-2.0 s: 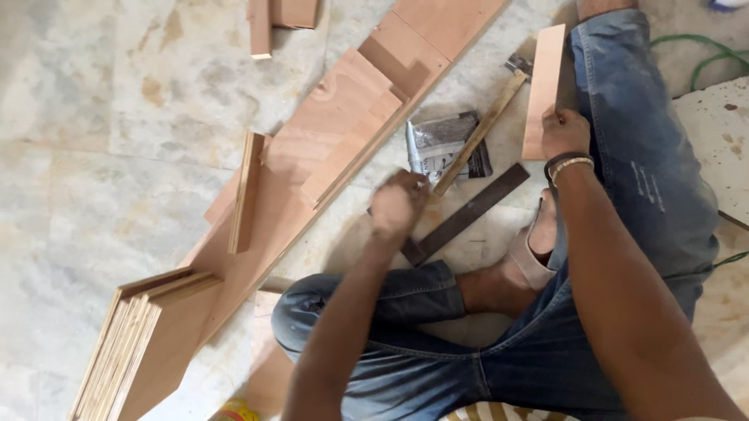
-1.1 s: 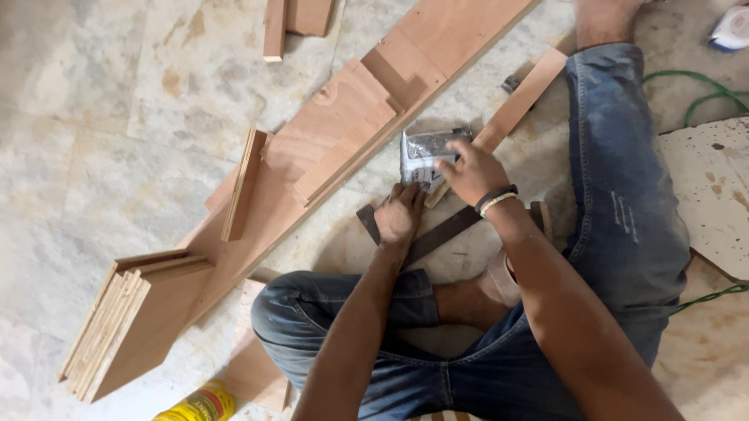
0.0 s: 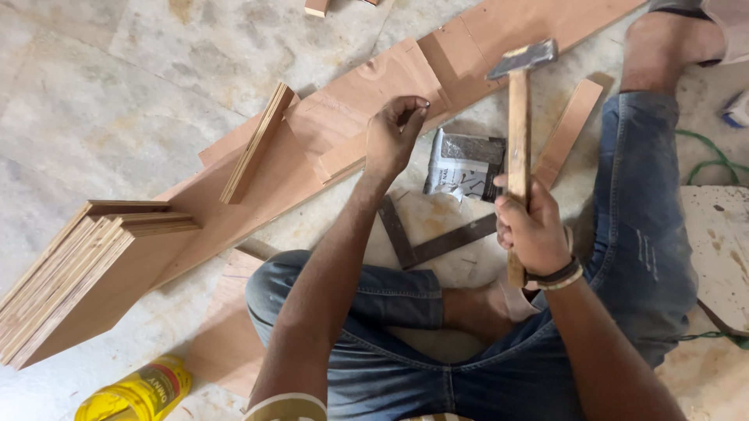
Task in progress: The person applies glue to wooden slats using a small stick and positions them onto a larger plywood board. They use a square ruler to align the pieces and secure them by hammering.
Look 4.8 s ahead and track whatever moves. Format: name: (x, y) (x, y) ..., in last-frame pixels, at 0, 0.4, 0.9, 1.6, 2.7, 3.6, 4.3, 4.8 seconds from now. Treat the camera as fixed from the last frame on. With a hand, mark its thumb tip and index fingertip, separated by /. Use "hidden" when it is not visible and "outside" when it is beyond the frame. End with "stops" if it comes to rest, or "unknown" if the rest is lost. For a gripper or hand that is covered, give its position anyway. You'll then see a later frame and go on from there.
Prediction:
wooden-handled hammer: (518, 146) (489, 158) (466, 144) (451, 138) (553, 94) stops
narrow plywood strip: (568, 133) (568, 133) (568, 133) (568, 133) (577, 126) (448, 81) (443, 68) (474, 59)
left hand: (425, 113)/(427, 109) (420, 108)/(423, 103) (420, 108)/(423, 102) (417, 111)/(420, 104) (429, 131)/(416, 102) (428, 138)/(412, 107) stops
right hand: (504, 206)/(499, 186) (491, 217)/(482, 194) (479, 201)/(479, 181) (463, 189)/(479, 156) (549, 152)/(574, 141) (453, 96)/(457, 95) (454, 101)/(465, 105) (494, 87)/(496, 90)

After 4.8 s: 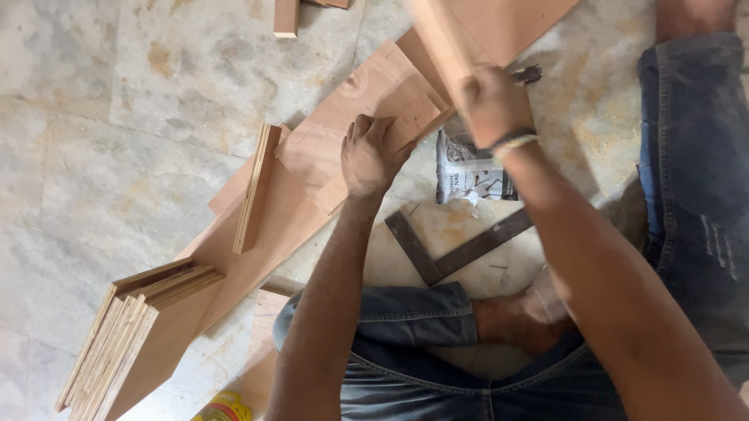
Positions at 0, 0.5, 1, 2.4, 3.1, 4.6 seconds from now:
wooden-handled hammer: (524, 99) (524, 99) (450, 186) (421, 184) (663, 196) (545, 190)
narrow plywood strip: (448, 53) (572, 97) stops
left hand: (412, 146)/(392, 122) (413, 144)/(392, 119) (409, 142)/(390, 117) (408, 136)/(387, 114) (406, 134)/(386, 111) (330, 214)/(309, 189)
right hand: (474, 81)/(478, 83) (531, 157)/(558, 138) (483, 207)/(479, 224) (468, 200)/(458, 202) (580, 197)/(539, 189) (561, 197)/(538, 210)

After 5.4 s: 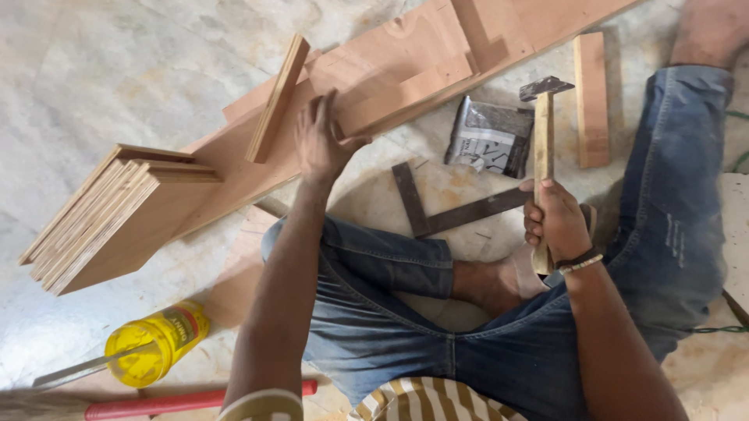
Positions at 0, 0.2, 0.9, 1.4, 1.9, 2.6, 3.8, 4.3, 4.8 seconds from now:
wooden-handled hammer: (544, 158) (544, 149) (537, 151) (526, 159) (524, 154) (515, 149) (409, 142) hidden hidden
left hand: (370, 139)/(345, 107) (436, 161)/(430, 154) (470, 169)/(468, 161) (476, 165)/(472, 160) (441, 151)/(438, 153) (467, 161)/(464, 155) (331, 143)/(327, 135) (322, 170)/(305, 154) (329, 165)/(298, 142)
right hand: (547, 183)/(525, 190) (546, 174)/(525, 183) (539, 172)/(519, 181) (532, 177)/(511, 186) (527, 175)/(507, 184) (519, 169)/(501, 182) (397, 199)/(388, 183) unknown

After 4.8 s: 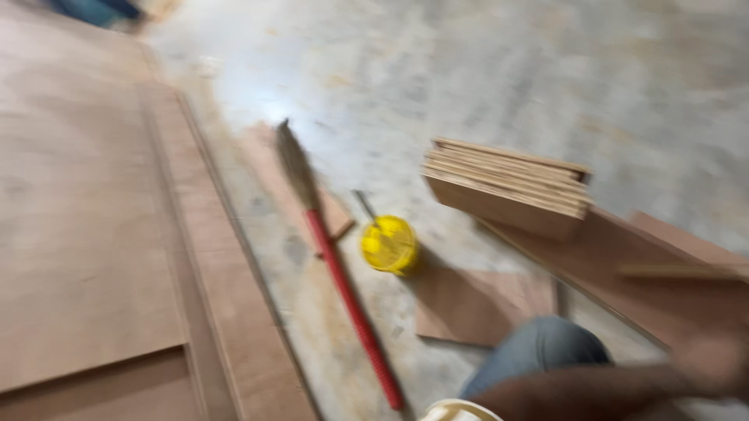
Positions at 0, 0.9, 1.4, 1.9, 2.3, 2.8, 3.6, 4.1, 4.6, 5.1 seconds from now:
left hand: (713, 374)/(717, 327) outside outside outside outside outside outside outside outside outside

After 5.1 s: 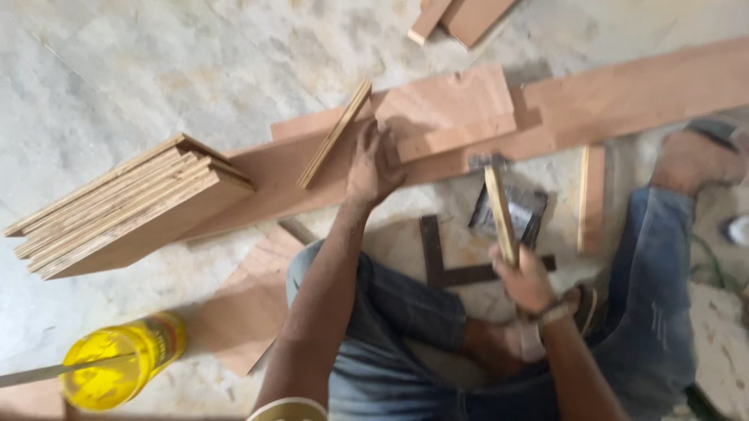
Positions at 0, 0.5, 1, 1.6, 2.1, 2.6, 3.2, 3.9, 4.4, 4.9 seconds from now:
wooden-handled hammer: (502, 222) (560, 237) (410, 152) (366, 135) (360, 162) (354, 184) (588, 221) (584, 222) (583, 213) (583, 213)
narrow plywood strip: (592, 200) (592, 200) (592, 200) (592, 200) (592, 200) (592, 200) (592, 200) (592, 200) (605, 202) (570, 154)
rectangular plywood panel: (445, 109) (469, 127) (433, 92) (434, 96) (430, 99) (427, 101) (470, 119) (438, 137) stops
narrow plywood strip: (456, 138) (475, 132) (427, 101) (430, 100) (425, 106) (420, 111) (474, 124) (458, 169) (458, 176) (454, 177)
left hand: (401, 172)/(387, 135) (429, 175)/(412, 163) (390, 141)/(376, 119) (389, 144)/(380, 136) (452, 157)/(447, 151) (388, 144)/(382, 129) (426, 164)/(417, 136) (420, 193)/(420, 162) (416, 194)/(418, 167) (430, 187)/(419, 157)
right hand: (495, 262)/(493, 254) (521, 284)/(516, 267) (457, 213)/(460, 200) (460, 204)/(467, 200) (305, 175)/(311, 172) (443, 209)/(443, 214) (564, 269)/(551, 266) (537, 260)/(559, 245) (570, 241)/(583, 232) (559, 205)/(563, 188)

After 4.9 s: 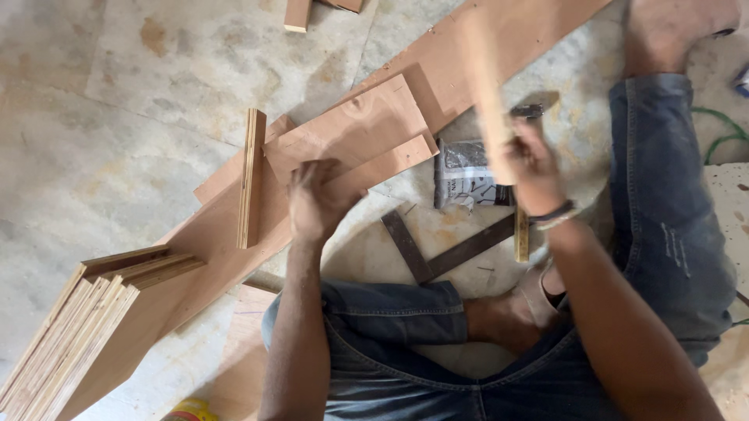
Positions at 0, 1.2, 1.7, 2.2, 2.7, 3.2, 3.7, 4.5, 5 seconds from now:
narrow plywood strip: (488, 94) (422, 89) (252, 171) (278, 162) (284, 159) (280, 150) (259, 152) (291, 138) (276, 167)
rectangular plywood panel: (349, 134) (339, 122) (339, 122) (340, 124) (344, 130) (341, 143) (337, 135) (340, 156) (328, 183)
narrow plywood strip: (379, 167) (359, 154) (359, 154) (350, 162) (346, 170) (343, 180) (326, 171) (330, 184) (341, 208)
left hand: (356, 191)/(331, 165) (286, 165)/(275, 152) (279, 198)/(266, 177) (262, 184)/(267, 182) (269, 188)/(269, 191) (266, 190)/(270, 197) (283, 219)/(260, 196) (304, 214)/(282, 193) (286, 224)/(274, 215)
right hand: (508, 145)/(507, 122) (444, 123)/(445, 121) (315, 215)/(307, 193) (334, 210)/(317, 173) (320, 207)/(313, 171) (322, 205)/(312, 175) (318, 190)/(301, 163) (335, 195)/(320, 164) (413, 201)/(413, 161)

